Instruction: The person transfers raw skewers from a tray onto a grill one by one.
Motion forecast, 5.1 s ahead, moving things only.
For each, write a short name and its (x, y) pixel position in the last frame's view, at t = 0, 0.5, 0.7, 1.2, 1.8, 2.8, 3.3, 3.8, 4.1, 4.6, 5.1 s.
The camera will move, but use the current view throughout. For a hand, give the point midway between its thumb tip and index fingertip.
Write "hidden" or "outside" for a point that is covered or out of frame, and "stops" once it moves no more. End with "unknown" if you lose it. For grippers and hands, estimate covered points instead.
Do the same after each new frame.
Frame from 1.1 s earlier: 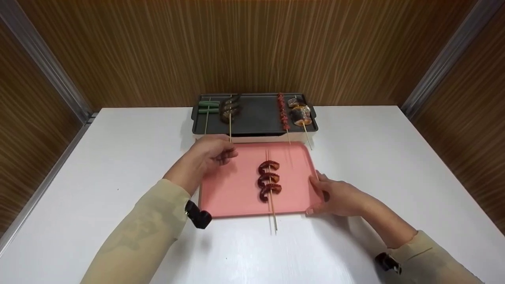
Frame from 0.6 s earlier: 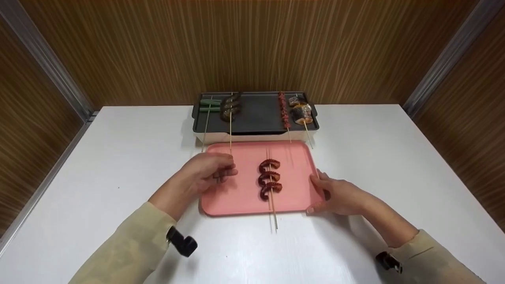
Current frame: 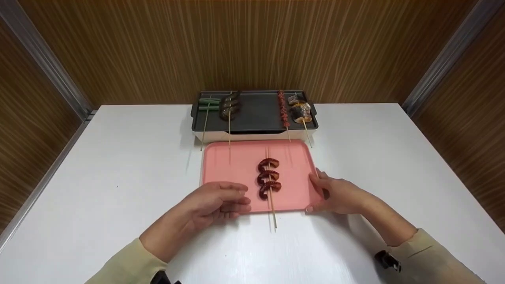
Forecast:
skewer with three reddish curved meat pieces: (269, 176) (269, 176) (269, 176) (269, 176) (269, 175) (269, 174) (268, 166) (262, 150) (260, 135) (258, 107) (258, 94)
left hand: (251, 191) (266, 209) (271, 210) (278, 210) (280, 211) (278, 206) (274, 203) (268, 191) (267, 176) (267, 145) (269, 126)

